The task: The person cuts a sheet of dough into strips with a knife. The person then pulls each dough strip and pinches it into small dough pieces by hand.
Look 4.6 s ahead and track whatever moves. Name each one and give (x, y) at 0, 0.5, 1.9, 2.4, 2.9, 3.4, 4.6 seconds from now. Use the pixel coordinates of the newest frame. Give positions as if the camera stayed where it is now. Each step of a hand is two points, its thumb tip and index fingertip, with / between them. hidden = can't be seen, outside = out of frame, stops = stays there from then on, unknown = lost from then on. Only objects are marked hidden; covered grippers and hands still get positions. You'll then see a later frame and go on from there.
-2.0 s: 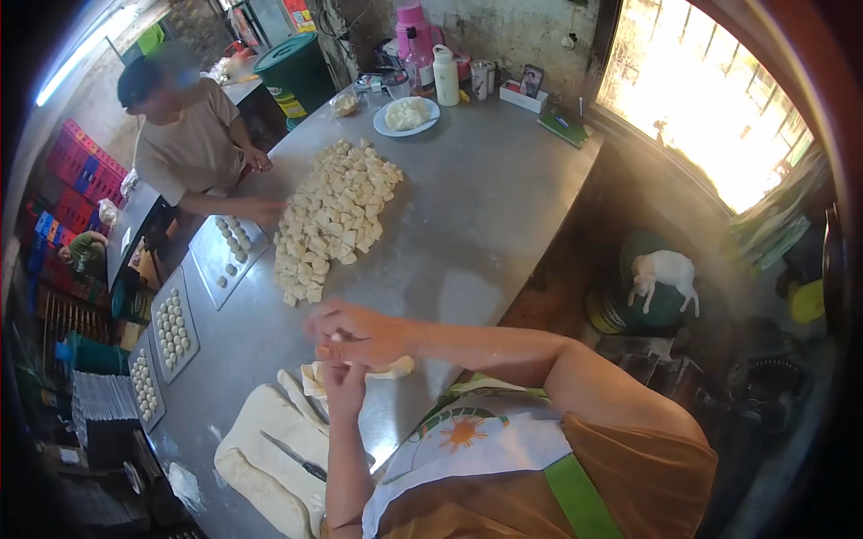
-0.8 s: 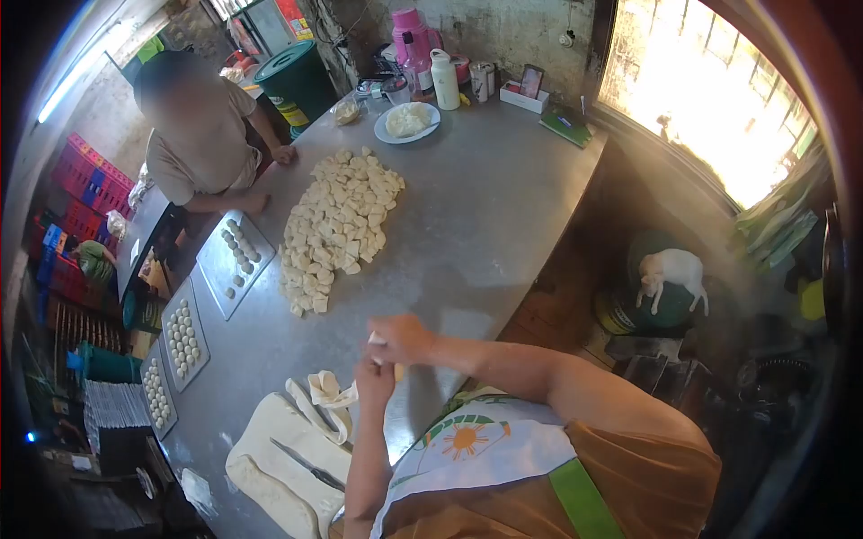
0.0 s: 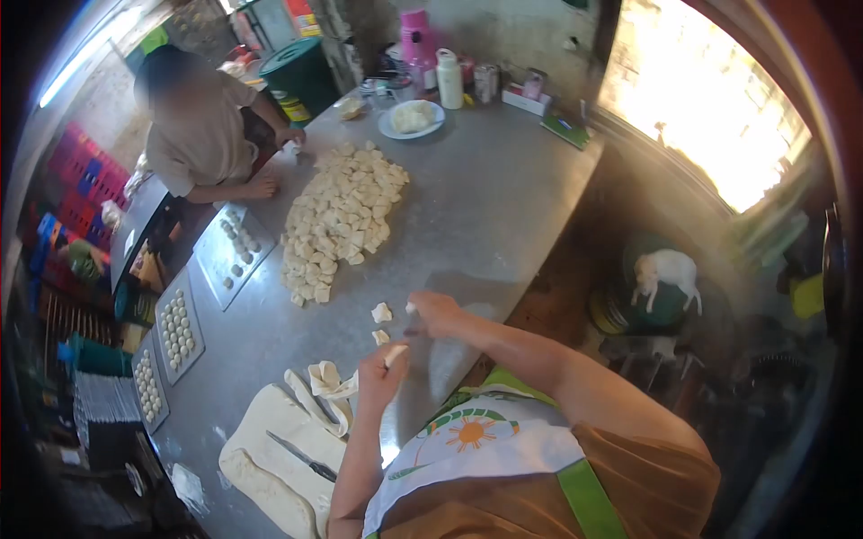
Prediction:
long dough strip: (348, 385) (349, 386) (340, 395) (343, 392) (328, 401) stops
left hand: (407, 362)/(401, 344) (407, 346)/(406, 337) (396, 360)/(396, 342) (394, 363)/(393, 345) (380, 349)/(370, 329) (367, 358)/(357, 337) (357, 357)/(346, 341)
right hand: (409, 326)/(412, 310) (398, 321)/(397, 308) (395, 332)/(389, 317) (383, 332)/(380, 319) (357, 363)/(353, 350) (375, 370)/(367, 359) (361, 377)/(349, 360)

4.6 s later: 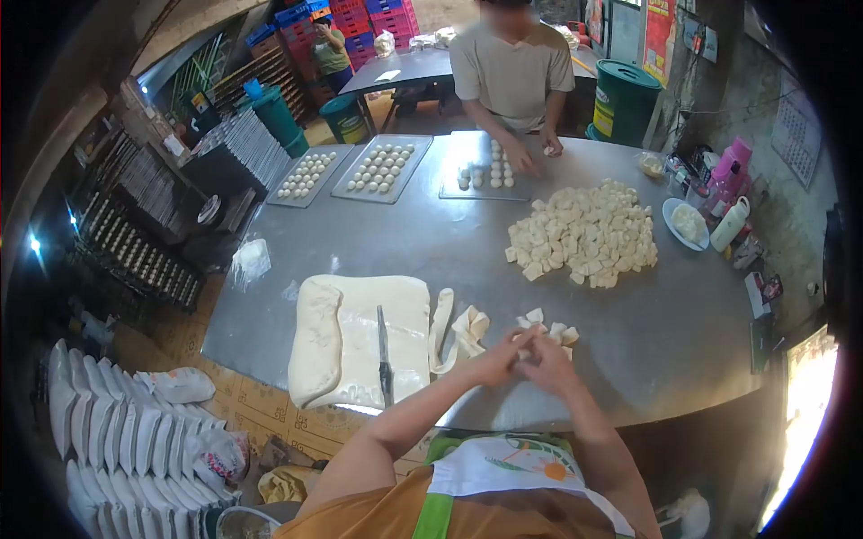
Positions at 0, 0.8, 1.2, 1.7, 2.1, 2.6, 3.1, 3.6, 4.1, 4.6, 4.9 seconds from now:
long dough strip: (475, 342) (477, 334) (492, 342) (494, 344) (492, 349) (485, 363) (473, 372) (507, 370) (516, 383) stops
left hand: (530, 343)/(535, 325) (522, 350)/(532, 333) (541, 376)/(557, 365) (545, 356)/(560, 343) (547, 350)/(556, 338) (554, 376)/(568, 365) (544, 384)/(556, 379) (574, 336)/(585, 329) (562, 320)/(589, 292) (550, 369)/(561, 361) (546, 359)/(554, 355)
right hand: (519, 359)/(523, 339) (525, 355)/(530, 338) (553, 356)/(564, 346) (548, 355)/(559, 332) (548, 363)/(555, 346) (569, 351)/(579, 346) (552, 357)/(563, 347) (513, 387)/(516, 369) (580, 340)/(585, 313) (561, 367)/(568, 349) (551, 358)/(567, 346)

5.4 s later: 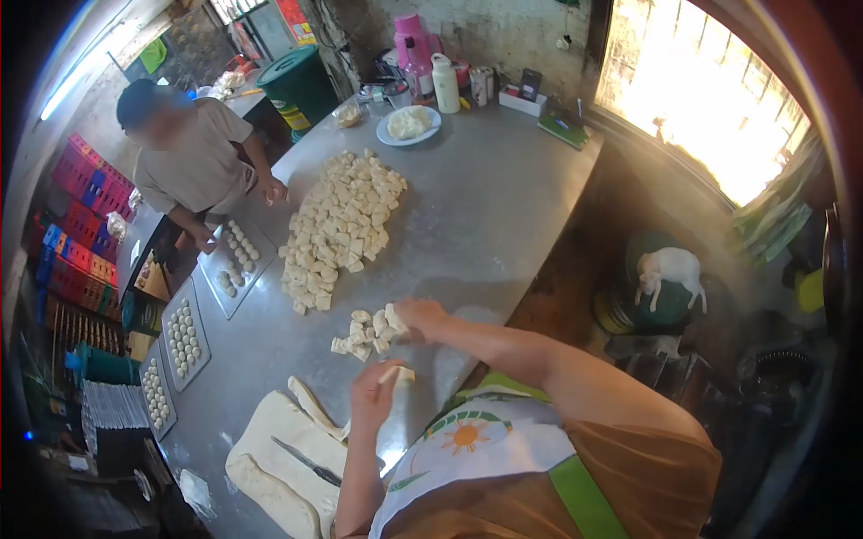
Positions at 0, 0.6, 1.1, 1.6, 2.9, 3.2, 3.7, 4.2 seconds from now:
thick dough strip: (310, 406) (310, 406) (310, 406) (310, 406) (310, 406) (310, 406) (310, 406) (321, 434)
left hand: (394, 376)/(394, 358) (401, 378)/(404, 355) (382, 362)/(382, 347) (363, 353)/(367, 339) (371, 355)/(358, 343) (354, 323)/(331, 310) (327, 420)/(326, 405) (327, 435)/(299, 430)
right hand: (394, 338)/(402, 328) (393, 348)/(404, 337) (371, 363)/(371, 338) (366, 359)/(357, 340) (358, 277)/(348, 251) (405, 344)/(396, 336) (292, 378)/(296, 373) (310, 435)/(305, 424)

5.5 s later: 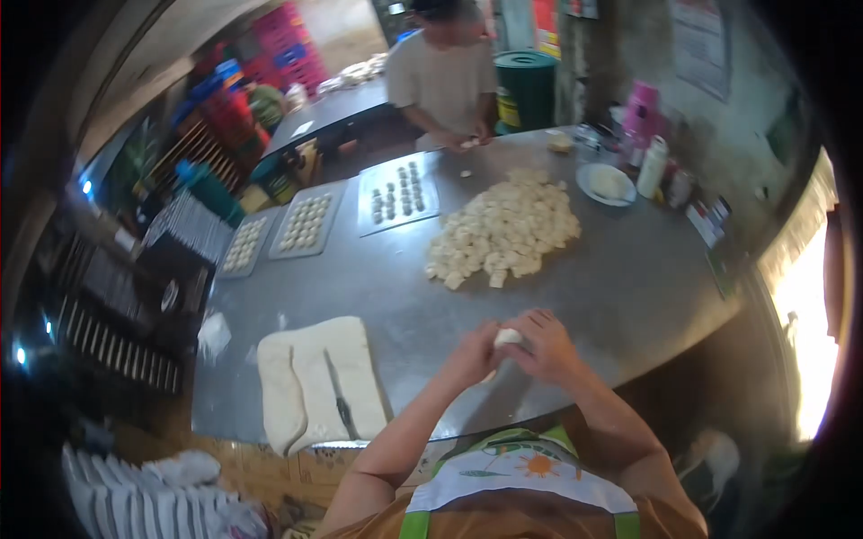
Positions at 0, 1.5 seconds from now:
thick dough strip: (496, 353) (478, 353)
left hand: (503, 348)/(505, 329) (525, 348)/(533, 336)
right hand: (501, 344)/(494, 325) (529, 334)/(534, 322)

